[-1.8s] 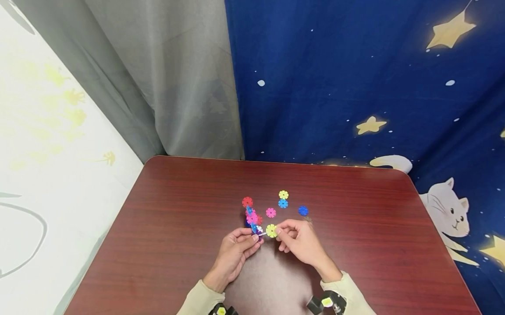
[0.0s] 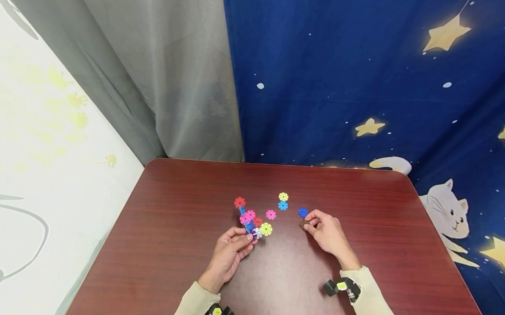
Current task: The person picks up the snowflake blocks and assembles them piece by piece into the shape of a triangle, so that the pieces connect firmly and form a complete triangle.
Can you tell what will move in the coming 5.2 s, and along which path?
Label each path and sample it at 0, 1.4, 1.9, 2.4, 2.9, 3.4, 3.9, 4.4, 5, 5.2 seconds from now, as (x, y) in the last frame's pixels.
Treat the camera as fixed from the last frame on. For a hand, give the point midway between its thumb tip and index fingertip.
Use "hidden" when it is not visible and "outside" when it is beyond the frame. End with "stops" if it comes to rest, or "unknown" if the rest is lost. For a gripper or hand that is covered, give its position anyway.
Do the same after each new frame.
dark brown snowflake block: (304, 225) (280, 229) (281, 232) (280, 234) (280, 233) stops
right hand: (301, 225) (276, 231) (275, 233) (274, 237) (273, 236) (270, 233) (276, 228) (299, 213) (299, 217) (300, 219)

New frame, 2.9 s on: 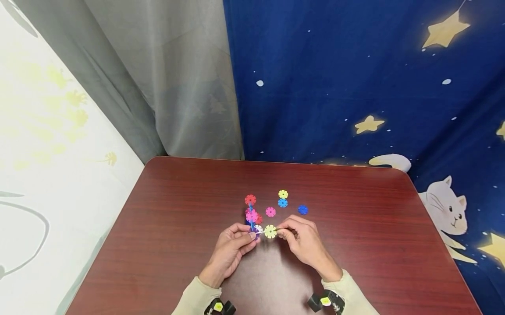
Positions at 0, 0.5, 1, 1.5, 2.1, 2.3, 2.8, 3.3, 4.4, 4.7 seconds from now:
dark blue snowflake block: (303, 210) (303, 210) (303, 210) (303, 210) (302, 211) (300, 214) (295, 217) (287, 224) (281, 228) (282, 228)
right hand: (272, 232) (270, 230) (275, 225) (298, 210) (299, 214) (299, 216) (291, 222) (283, 228) (277, 231) (277, 231)

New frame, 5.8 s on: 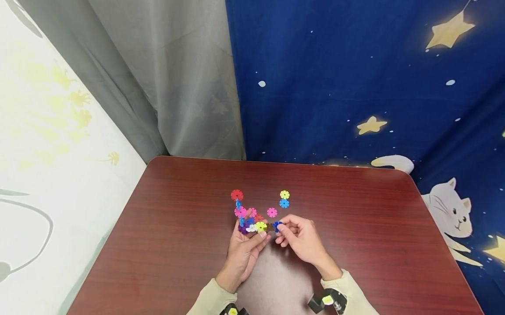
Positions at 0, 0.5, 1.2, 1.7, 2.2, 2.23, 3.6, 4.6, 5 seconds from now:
multicolored snowflake block assembly: (241, 213) (234, 214) (227, 216) (225, 215) (227, 211) (227, 210) (225, 206) (225, 212) (224, 216)
yellow snowflake block: (260, 227) (253, 230) (247, 233) (244, 232) (244, 230) (244, 229) (241, 225) (241, 231) (241, 234)
dark brown snowflake block: (270, 227) (263, 230) (256, 233) (253, 232) (253, 231) (253, 231) (250, 225) (251, 231) (251, 233)
dark blue snowflake block: (279, 227) (271, 229) (265, 232) (262, 231) (262, 231) (262, 231) (260, 225) (259, 231) (259, 231)
pink snowflake block: (272, 212) (272, 212) (272, 212) (272, 212) (272, 212) (272, 212) (271, 227) (266, 230) (265, 233)
left hand: (253, 223) (259, 230) (253, 235) (250, 234) (249, 232) (249, 231) (250, 225) (252, 232) (254, 234)
right hand: (273, 229) (265, 232) (269, 229) (270, 219) (266, 212) (266, 212) (265, 230) (262, 233) (262, 236)

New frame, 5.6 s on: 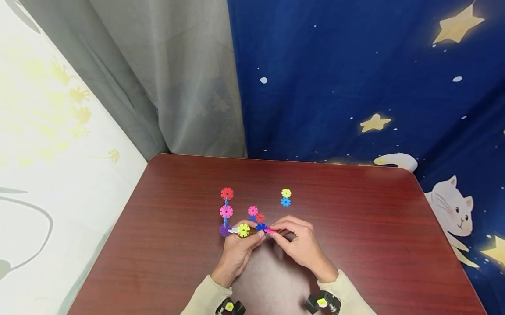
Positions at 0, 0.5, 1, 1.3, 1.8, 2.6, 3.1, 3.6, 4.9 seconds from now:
multicolored snowflake block assembly: (226, 212) (224, 211) (225, 210) (226, 209) (227, 209) (226, 212) (226, 209) (226, 210) (236, 223)
yellow snowflake block: (244, 230) (242, 230) (242, 229) (243, 228) (244, 228) (245, 230) (246, 227) (245, 227) (254, 232)
light blue snowflake block: (286, 201) (286, 201) (286, 201) (286, 201) (287, 202) (288, 204) (290, 209) (278, 228) (285, 235)
left hand: (255, 231) (254, 230) (254, 231) (254, 230) (255, 230) (257, 231) (256, 227) (256, 226) (228, 208)
right hand: (265, 233) (271, 230) (275, 220) (277, 212) (279, 203) (283, 205) (277, 210) (270, 221) (278, 229)

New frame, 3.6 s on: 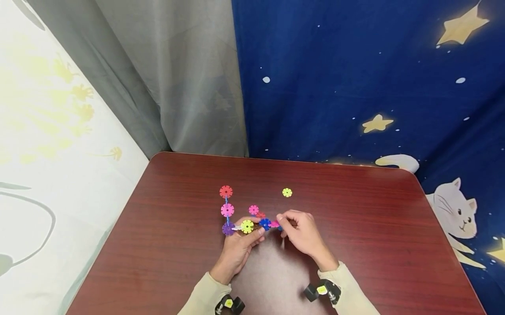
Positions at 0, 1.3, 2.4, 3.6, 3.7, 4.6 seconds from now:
multicolored snowflake block assembly: (227, 210) (237, 223) (249, 232) (256, 239) (255, 240) (245, 238)
yellow snowflake block: (247, 227) (255, 232) (265, 255) (267, 266) (264, 268) (257, 263)
dark brown snowflake block: (256, 226) (264, 231) (274, 256) (276, 269) (273, 272) (266, 267)
dark blue snowflake block: (266, 224) (272, 230) (283, 258) (284, 273) (282, 277) (275, 270)
pink snowflake block: (275, 225) (281, 230) (293, 262) (293, 278) (291, 284) (286, 275)
light blue snowflake block: (280, 228) (287, 235) (271, 218) (268, 226) (267, 227) (258, 223)
left hand: (257, 226) (229, 207) (246, 218) (255, 224) (255, 224) (244, 223)
right hand: (272, 222) (279, 229) (267, 222) (265, 230) (264, 230) (261, 217)

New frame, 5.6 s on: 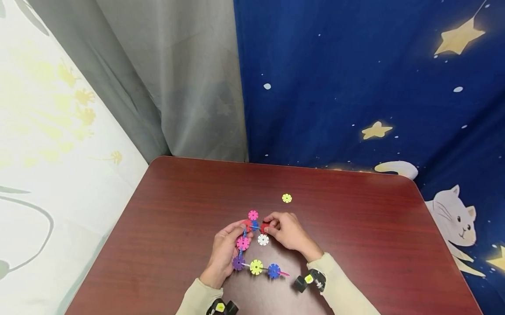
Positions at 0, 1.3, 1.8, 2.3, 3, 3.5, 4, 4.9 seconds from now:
white snowflake block: (263, 240) (263, 240) (263, 240) (263, 240) (263, 241) (266, 240) (273, 231) (274, 229)
right hand: (260, 227) (264, 233) (263, 231) (263, 228) (260, 243) (263, 242) (269, 235) (270, 233)

